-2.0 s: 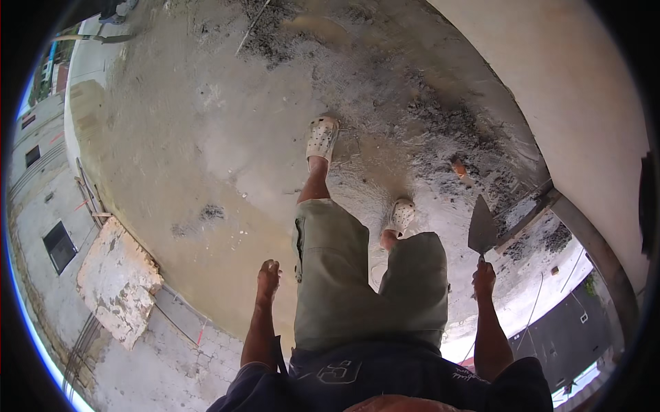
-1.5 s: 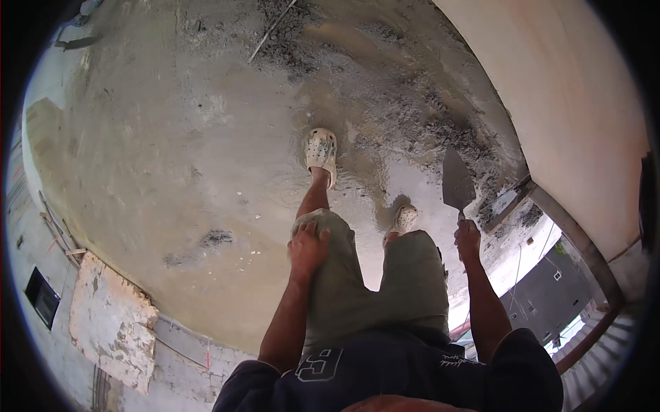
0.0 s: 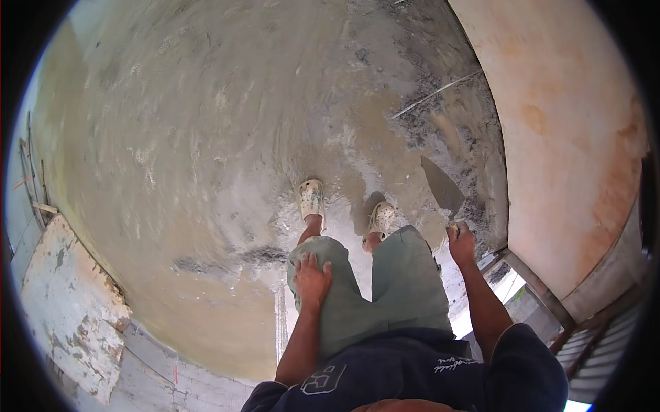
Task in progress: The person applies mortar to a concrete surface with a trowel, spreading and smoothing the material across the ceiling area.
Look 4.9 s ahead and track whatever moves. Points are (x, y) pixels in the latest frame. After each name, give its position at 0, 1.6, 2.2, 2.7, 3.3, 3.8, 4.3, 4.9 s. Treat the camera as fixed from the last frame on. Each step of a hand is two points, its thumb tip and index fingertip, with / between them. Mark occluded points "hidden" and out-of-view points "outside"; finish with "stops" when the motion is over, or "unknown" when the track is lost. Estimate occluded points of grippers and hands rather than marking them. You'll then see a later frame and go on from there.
pointed masonry trowel with yellow handle: (447, 196) (411, 12) outside outside outside (416, 15) (432, 38) (420, 14)
left hand: (328, 265)/(312, 254) (339, 3)/(338, 3) outside outside outside outside outside outside
right hand: (450, 229)/(455, 228) (419, 22)/(416, 34) outside outside outside (403, 19)/(408, 27) (425, 40)/(420, 40) (416, 17)/(412, 19)

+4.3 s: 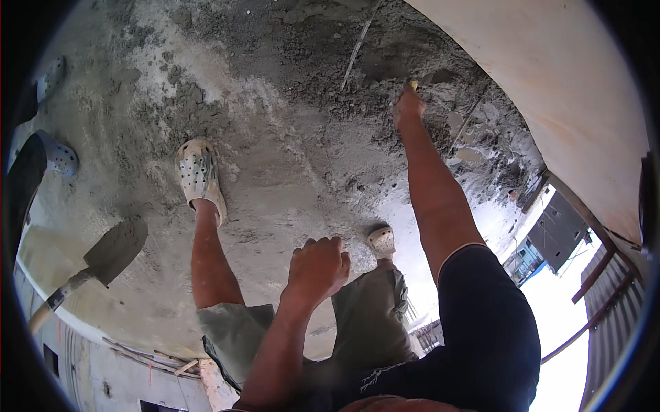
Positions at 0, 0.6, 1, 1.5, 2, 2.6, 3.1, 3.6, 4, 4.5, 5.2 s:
pointed masonry trowel with yellow handle: (412, 74) (397, 104) outside outside (417, 103) (397, 55) (368, 90) (168, 39) (147, 22) (240, 4) outside
left hand: (340, 252)/(331, 253) (336, 250)/(329, 250) (333, 252)/(327, 252) (335, 259)/(330, 258) (334, 251)/(330, 252) (343, 258)/(334, 261) (338, 251)/(341, 249) (322, 232)/(338, 226) (303, 228)/(317, 227) (307, 241)/(321, 239) (352, 259)/(356, 260)
right hand: (406, 84)/(401, 91) (397, 123)/(392, 129) (375, 45)/(396, 28) (323, 12)/(341, 2) (406, 136)/(413, 137) (394, 67)/(385, 77) (366, 113)/(363, 125) (189, 67)/(197, 76) (160, 34)/(165, 47) (250, 49)/(259, 57) (330, 19)/(335, 28)

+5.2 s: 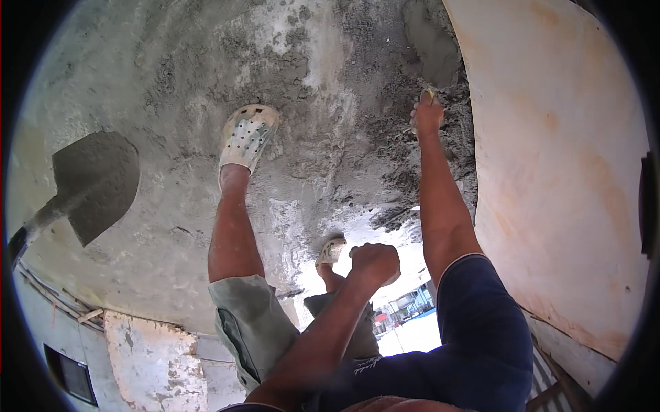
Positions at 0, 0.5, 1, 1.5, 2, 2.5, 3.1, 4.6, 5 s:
pointed masonry trowel with yellow handle: (437, 64) (425, 53) (446, 70) (442, 99) (460, 104) (418, 50) (395, 52) (430, 35) (425, 57)
left hand: (385, 266)/(381, 266) (386, 267)/(381, 269) (385, 269)/(379, 270) (370, 268)/(364, 267) (373, 270)/(371, 262) (374, 267)/(367, 266) (387, 264)/(382, 266) (396, 262)/(390, 264) (402, 263)/(400, 264)
right hand: (427, 92)/(422, 97) (409, 81)/(405, 89) (430, 91)/(422, 99) (436, 130)/(442, 132) (449, 131)/(451, 136) (402, 83)/(411, 87) (395, 85)/(398, 88) (421, 68)/(424, 69) (418, 83)/(426, 90)

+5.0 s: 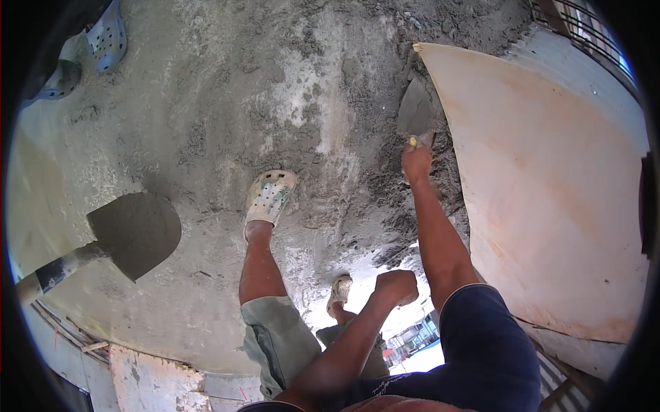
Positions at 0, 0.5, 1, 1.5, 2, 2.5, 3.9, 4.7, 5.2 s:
pointed masonry trowel with yellow handle: (415, 115) (422, 114) (429, 140) (416, 161) (427, 184) (432, 208) (444, 193) (428, 197) (426, 185)
left hand: (405, 292)/(403, 293) (408, 279)/(403, 280) (394, 291)/(387, 293) (362, 290)/(353, 291) (363, 290)/(354, 291) (372, 290)/(363, 291) (363, 295)/(354, 297) (369, 291)/(360, 292) (361, 292)/(353, 295)
right hand: (410, 141)/(416, 144) (417, 140)/(426, 143) (425, 169)/(432, 168) (404, 187)/(409, 184) (417, 212)/(418, 209) (422, 230)/(427, 228) (428, 209)/(431, 208) (413, 219)/(414, 220) (425, 209)/(430, 206)

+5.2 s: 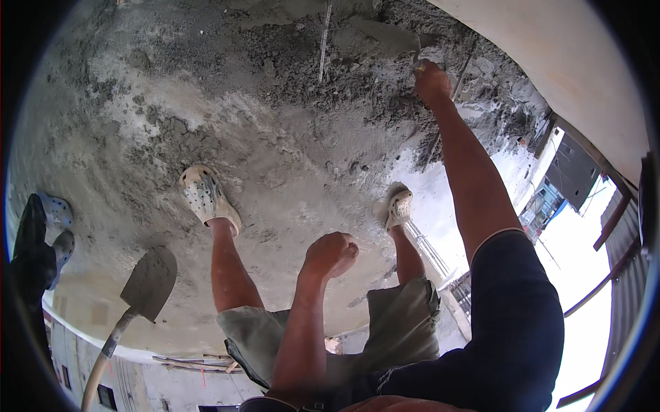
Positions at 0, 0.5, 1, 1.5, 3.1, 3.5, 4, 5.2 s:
pointed masonry trowel with yellow handle: (392, 43) (386, 32) (420, 82) (429, 60) (355, 52) (372, 66) (412, 241) (432, 102)
left hand: (351, 247)/(347, 251) (353, 248)/(350, 251) (343, 257)/(344, 255) (349, 254)/(345, 256) (355, 256)/(355, 258) (324, 249)/(322, 253) (230, 268)/(227, 262) (353, 232)/(339, 230)
right hand: (415, 73)/(422, 66) (398, 46)/(404, 37) (406, 98)/(404, 103) (411, 64)/(403, 68) (351, 70)/(343, 77) (377, 104)/(370, 110) (401, 284)/(395, 289) (422, 122)/(412, 125)

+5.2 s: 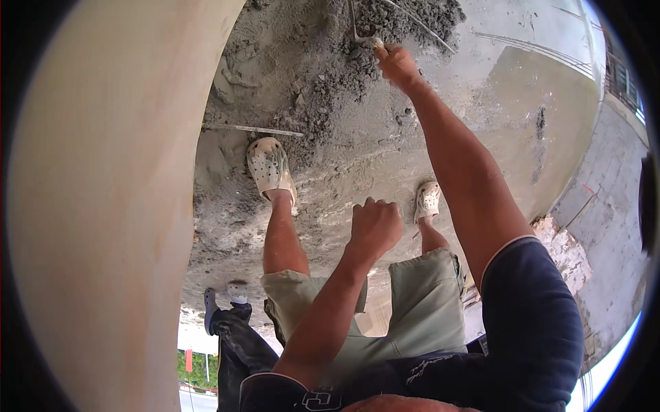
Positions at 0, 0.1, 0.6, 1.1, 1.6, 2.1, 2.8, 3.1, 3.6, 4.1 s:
pointed masonry trowel with yellow handle: (357, 25) (333, 23) (283, 29) (255, 86) (250, 63) (270, 107) (339, 21) (309, 24) (255, 35) (276, 71)
left hand: (392, 217)/(386, 219) (391, 224)/(386, 226) (394, 233)/(390, 231) (416, 236)/(409, 221) (406, 228)/(402, 214) (395, 238)/(393, 240) (399, 234)/(397, 238) (394, 235)/(393, 239) (414, 231)/(409, 220) (412, 250)/(404, 237)
right hand: (373, 51)/(376, 56) (347, 39)/(352, 44) (285, 44)/(295, 39) (286, 118)/(293, 100) (260, 105)/(270, 90) (316, 111)/(315, 101) (347, 34)/(344, 39) (324, 9)/(323, 15) (271, 59)/(278, 54) (293, 108)/(297, 108)

